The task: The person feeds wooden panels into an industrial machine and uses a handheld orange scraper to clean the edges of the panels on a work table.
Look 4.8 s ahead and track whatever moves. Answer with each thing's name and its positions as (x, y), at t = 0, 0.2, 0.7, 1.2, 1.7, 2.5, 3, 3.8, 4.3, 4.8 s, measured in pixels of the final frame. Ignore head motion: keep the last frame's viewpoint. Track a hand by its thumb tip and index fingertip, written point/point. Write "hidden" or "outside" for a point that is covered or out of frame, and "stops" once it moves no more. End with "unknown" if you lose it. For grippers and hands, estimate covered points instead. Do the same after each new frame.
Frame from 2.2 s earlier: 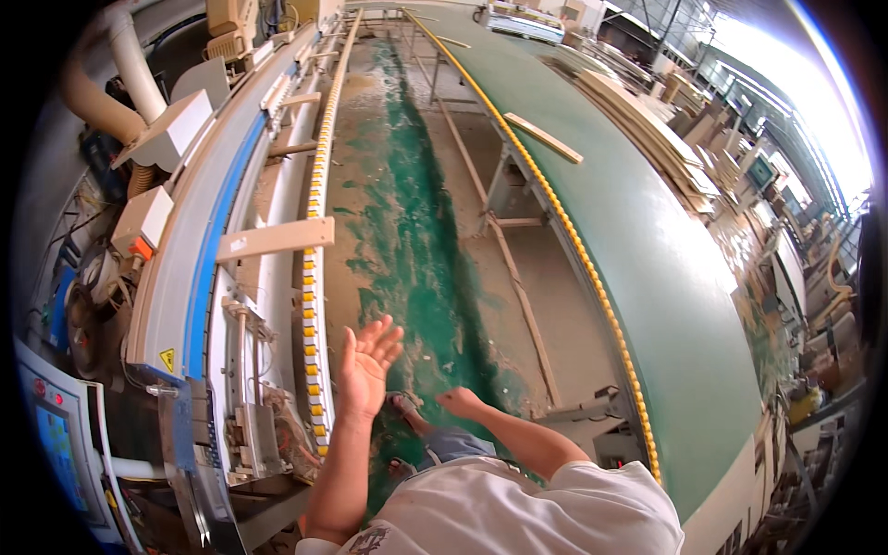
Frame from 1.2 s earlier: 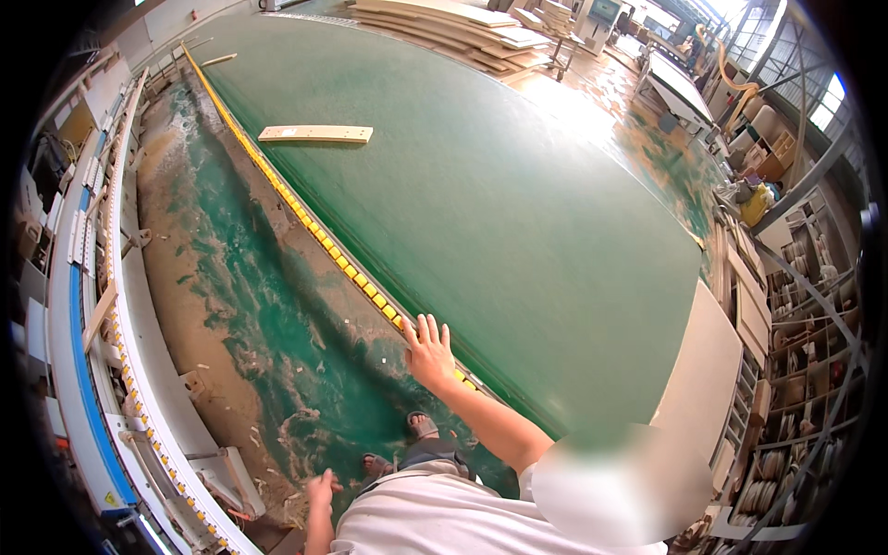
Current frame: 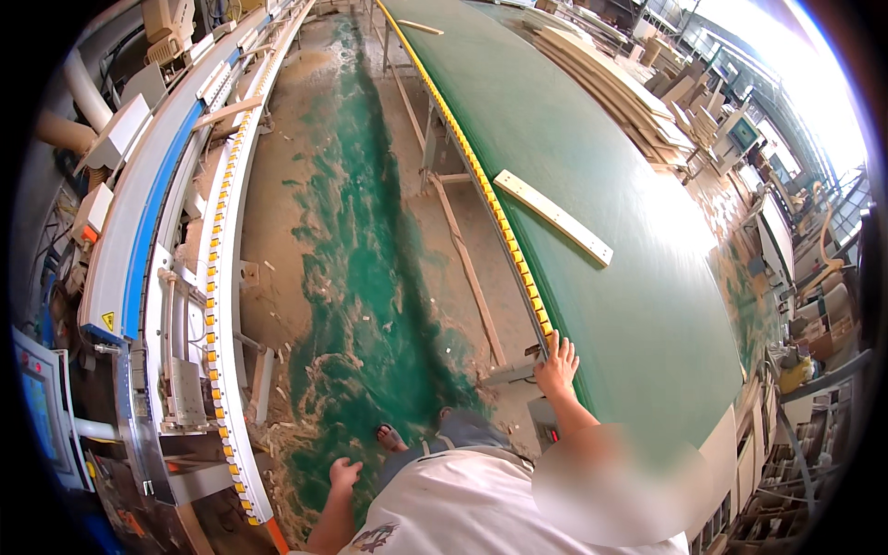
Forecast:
long wooden panel with paired holes and label: (554, 216) (554, 216) (554, 216) (626, 263) (332, 256) (187, 403) (180, 378) (216, 315) (207, 128) (207, 128)
left hand: (357, 459)/(349, 458) (368, 438)/(359, 435) (528, 286)/(531, 274) (559, 312)/(577, 287) (342, 376)/(312, 351) (161, 413)/(173, 410) (164, 396)/(178, 396) (160, 322)/(171, 325) (202, 317)/(207, 326) (314, 381)/(305, 370)
right hand: (541, 365)/(559, 331) (546, 378)/(566, 346) (568, 364)/(571, 356) (625, 372)/(605, 374) (354, 223)/(349, 225) (158, 389)/(172, 396) (154, 370)/(172, 373) (158, 304)/(172, 307) (339, 234)/(346, 243) (474, 354)/(477, 351)

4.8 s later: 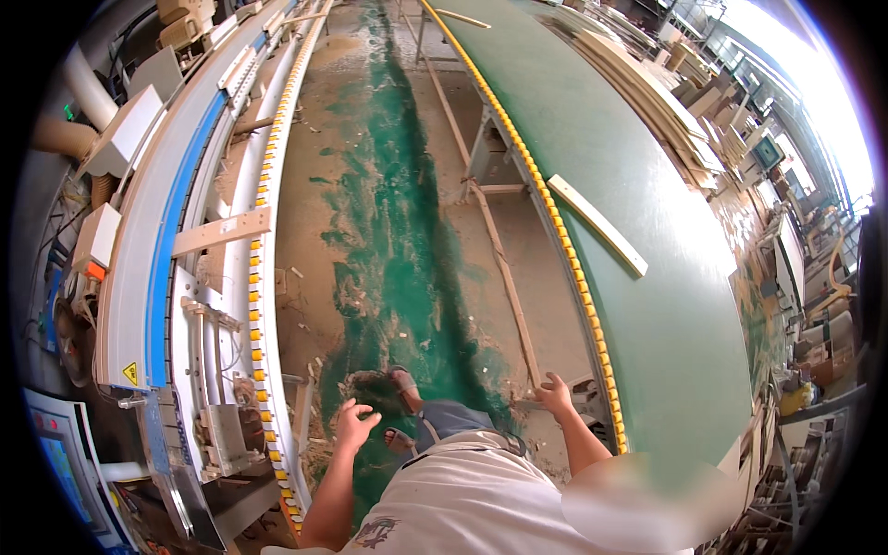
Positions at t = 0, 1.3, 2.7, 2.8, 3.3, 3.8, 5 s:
narrow wooden panel with label: (597, 225) (637, 332) (239, 442) (240, 450) (230, 413) (235, 361) (230, 204)
left hand: (379, 415)/(366, 402) (605, 316)/(618, 281) (202, 458)/(215, 452) (203, 459)/(218, 455) (198, 423)/(212, 422) (191, 375)/(205, 373) (395, 400)/(396, 399)
right hand: (540, 383)/(541, 378) (651, 356)/(638, 352) (197, 440)/(213, 443) (198, 442)/(213, 445) (187, 405)/(206, 407) (185, 356)/(202, 361) (539, 414)/(535, 415)

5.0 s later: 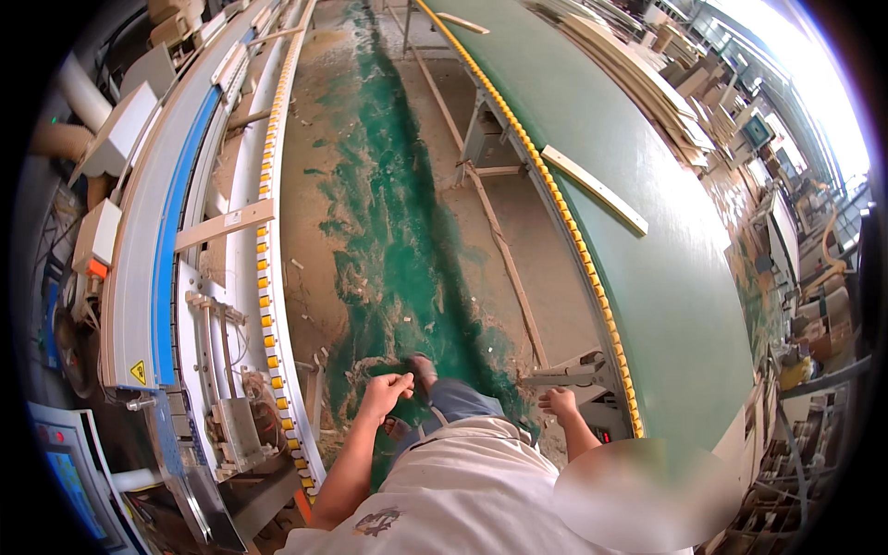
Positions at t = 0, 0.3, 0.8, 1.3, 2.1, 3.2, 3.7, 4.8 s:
narrow wooden panel with label at one end: (594, 190) (594, 190) (594, 190) (645, 292) (285, 416) (263, 404) (266, 347) (229, 109)
left hand: (409, 379)/(409, 378) (459, 340)/(452, 331) (578, 251)/(578, 238) (601, 279)/(611, 249) (238, 451)/(249, 448) (213, 424)/(225, 418) (202, 365)/(213, 363) (393, 399)/(392, 401)
right hand: (548, 387)/(544, 389) (581, 335)/(576, 337) (643, 346)/(638, 348) (661, 333)/(645, 330) (227, 433)/(244, 432) (195, 405)/(215, 406) (189, 346)/(208, 348) (628, 331)/(637, 336)

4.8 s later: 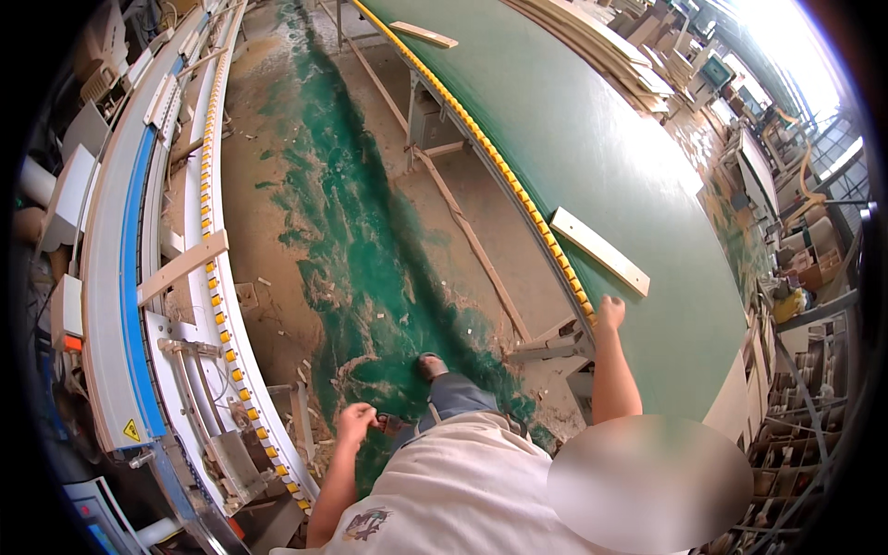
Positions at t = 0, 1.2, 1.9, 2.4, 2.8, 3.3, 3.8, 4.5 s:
wide wooden panel with two holes and label: (599, 251) (289, 422) (240, 479) (228, 457) (207, 410) (166, 218) stops
wide wooden panel with paired holes and label: (423, 33) (423, 33) (423, 33) (423, 33) (423, 33) (423, 33) (423, 33) (655, 316)
left hand: (371, 406)/(372, 407) (267, 433)/(268, 428) (224, 496)/(234, 487) (209, 475)/(222, 468) (194, 434)/(205, 428) (155, 415)/(167, 412) (346, 383)/(355, 387) (433, 375)/(431, 380)
right hand: (603, 294)/(614, 297) (292, 422)/(269, 401) (211, 478)/(224, 467) (194, 452)/(212, 449) (181, 409)/(199, 406) (137, 367)/(145, 362) (585, 313)/(585, 311) (651, 304)/(664, 296)

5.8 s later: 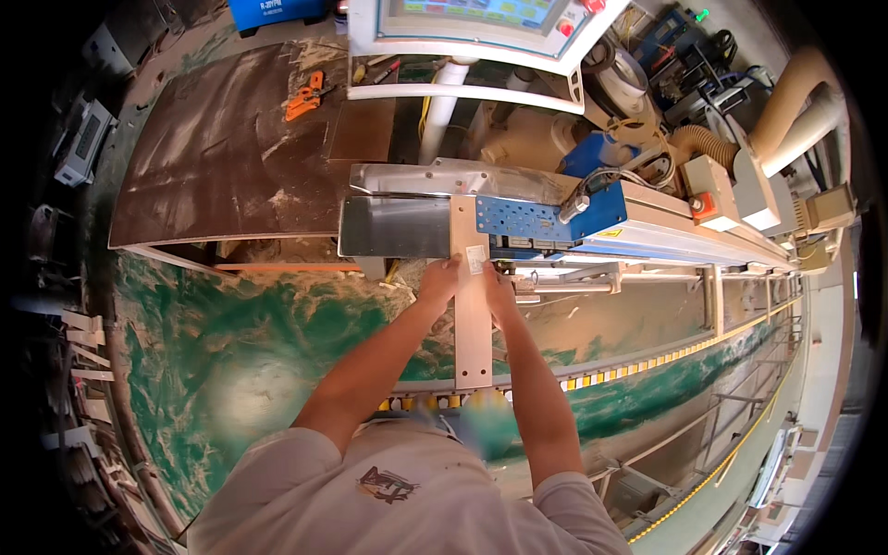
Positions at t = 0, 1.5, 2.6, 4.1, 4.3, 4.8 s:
wide wooden panel with paired holes and label: (472, 291) (727, 298) stops
wide wooden panel with two holes and label: hidden hidden outside (502, 319) (538, 316) (589, 320)
left hand: (456, 255)/(458, 268) (589, 318)/(582, 333) (519, 512)/(512, 508) (478, 263)/(474, 280) (502, 262)/(497, 276) (552, 264)/(548, 268)
right hand: (488, 263)/(475, 276) (612, 427)/(607, 424) outside (505, 271)/(496, 288) (536, 268)/(523, 285) (579, 271)/(565, 287)

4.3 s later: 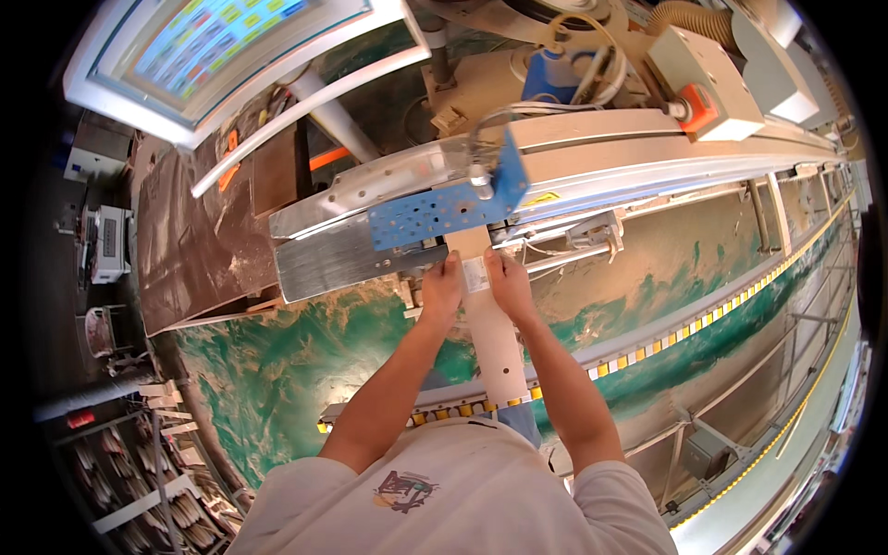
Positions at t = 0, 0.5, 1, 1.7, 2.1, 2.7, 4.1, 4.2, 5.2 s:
wide wooden panel with two holes and label: (488, 316) (552, 303) (792, 214) stops
short wooden panel with four holes and label: hidden hidden hidden outside outside (461, 446) (549, 278) (551, 279) (680, 276)
left hand: (454, 252)/(460, 265) (520, 235)/(523, 238) (561, 242)/(560, 252) (490, 405)/(491, 396) (503, 492)/(504, 479) (469, 430)/(479, 416) (502, 240)/(502, 246) (505, 238)/(505, 245) (492, 425)/(489, 416)
right hand: (491, 250)/(490, 269) (557, 236)/(550, 256) (639, 364)/(639, 359) outside outside (489, 434)/(492, 426) (541, 237)/(536, 255) (544, 233)/(539, 252) outside

